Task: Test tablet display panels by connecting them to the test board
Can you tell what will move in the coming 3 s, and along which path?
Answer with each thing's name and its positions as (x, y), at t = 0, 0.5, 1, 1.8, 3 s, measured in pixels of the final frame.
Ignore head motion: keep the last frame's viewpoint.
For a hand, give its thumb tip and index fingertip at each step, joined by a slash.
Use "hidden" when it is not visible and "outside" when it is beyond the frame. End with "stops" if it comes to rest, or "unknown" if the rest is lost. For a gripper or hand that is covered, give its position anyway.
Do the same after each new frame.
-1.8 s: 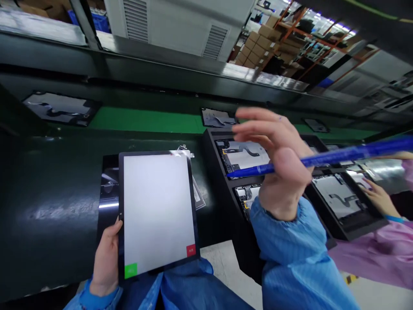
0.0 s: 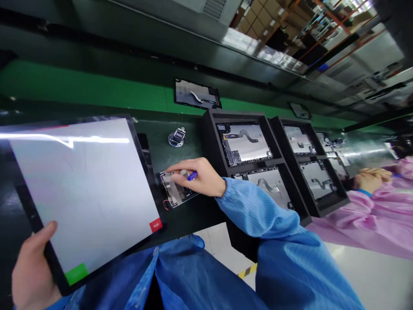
tablet display panel: hidden (119, 241) (119, 238) (118, 239) (121, 192)
blue marker pen: (192, 177) (186, 220) (168, 164) (172, 150) (158, 179)
right hand: (170, 179)/(167, 174) (166, 195)/(152, 201) (167, 167)/(147, 143) (170, 172)/(150, 161) (153, 186)/(153, 188)

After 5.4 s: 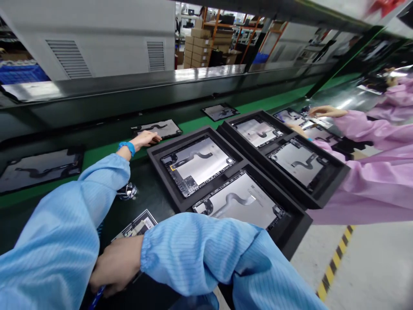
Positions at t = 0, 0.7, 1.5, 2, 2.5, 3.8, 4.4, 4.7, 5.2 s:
tablet display panel: (158, 130) (42, 177) stops
tablet display panel: hidden (41, 278) (23, 277) outside outside outside outside stops
blue marker pen: hidden (85, 262) (95, 242) (96, 242) (93, 239) (85, 255) (86, 257) (86, 258) (83, 261)
left hand: (158, 131)/(161, 136) outside/(75, 264) (95, 278)/(110, 247) (56, 294)/(79, 268) outside (51, 293)/(54, 300) (69, 286)/(63, 290) (69, 286)/(67, 292) (73, 285)/(72, 291)

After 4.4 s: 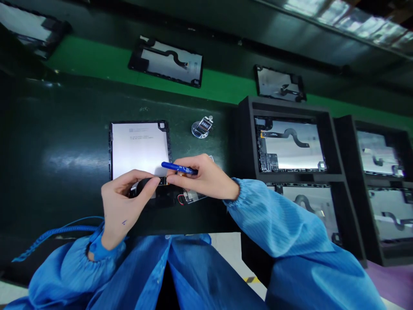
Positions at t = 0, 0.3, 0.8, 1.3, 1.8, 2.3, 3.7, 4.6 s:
blue marker pen: (179, 168) (179, 169) (178, 170) (177, 169) (177, 171) (179, 168) (174, 173) (168, 211)
left hand: (157, 179)/(155, 180) (159, 180)/(157, 183) (162, 182)/(162, 185) (158, 181)/(157, 184) (160, 182)/(159, 184) (156, 178)/(156, 179) (167, 182)/(169, 187) (111, 194)/(109, 166)
right hand: (165, 180)/(169, 182) (165, 179)/(170, 181) (164, 179)/(174, 185) (165, 177)/(177, 186) (165, 178)/(176, 185) (166, 177)/(175, 185) (169, 179)/(169, 182) (137, 189)/(148, 203)

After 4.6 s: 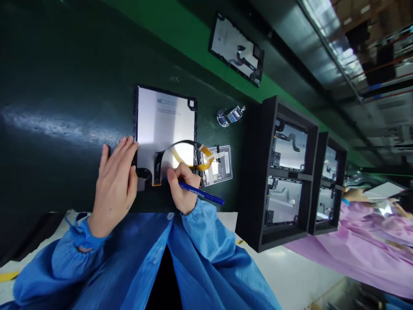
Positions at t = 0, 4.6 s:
blue marker pen: (201, 193) (340, 261)
right hand: (167, 168)/(177, 184) (296, 240)/(297, 229)

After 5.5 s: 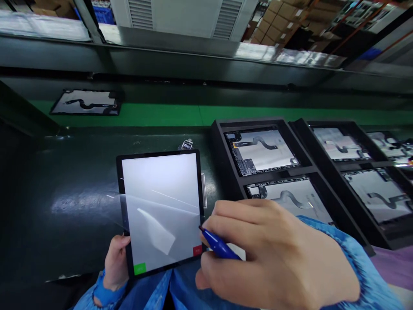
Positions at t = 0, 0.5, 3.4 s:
tablet display panel: (162, 212) hidden (176, 214)
blue marker pen: (223, 248) (226, 179) (204, 175)
clear protective film: (145, 226) (150, 195) (148, 202)
right hand: (202, 247)/(216, 267) (183, 180)/(188, 162) (234, 166)/(215, 173)

